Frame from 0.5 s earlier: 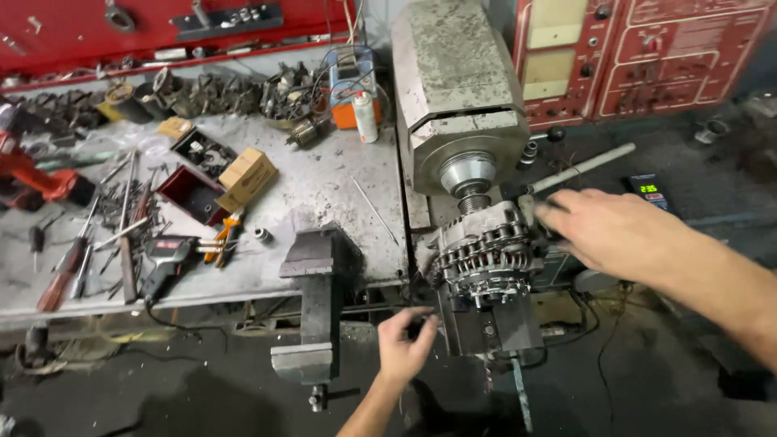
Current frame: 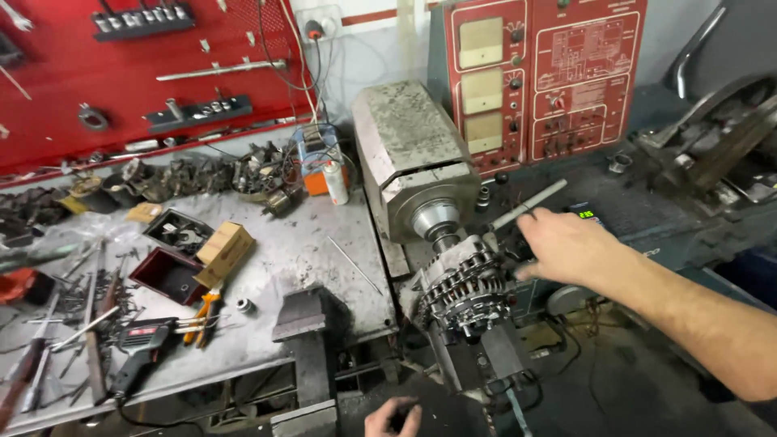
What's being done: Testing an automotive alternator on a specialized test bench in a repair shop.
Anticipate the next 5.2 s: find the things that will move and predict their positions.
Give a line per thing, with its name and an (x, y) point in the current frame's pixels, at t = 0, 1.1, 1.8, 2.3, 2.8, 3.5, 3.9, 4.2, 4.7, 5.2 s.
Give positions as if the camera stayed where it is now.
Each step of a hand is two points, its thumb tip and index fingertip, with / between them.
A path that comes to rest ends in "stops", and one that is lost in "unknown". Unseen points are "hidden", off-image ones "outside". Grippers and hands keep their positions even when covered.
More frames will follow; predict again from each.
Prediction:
chain clamp with black star knob: (476, 267) (469, 271) (488, 256) (493, 253) (491, 252) (489, 245) (489, 249) (490, 254) (493, 278) (492, 333)
right hand: (526, 276)/(535, 233) (510, 292)/(509, 248) (530, 297)/(514, 236) (531, 293)/(521, 244) (534, 278)/(531, 225) (523, 257)/(525, 216) (526, 283)/(531, 253) (517, 270)/(513, 247) (524, 310)/(532, 285) (535, 353)/(527, 327)

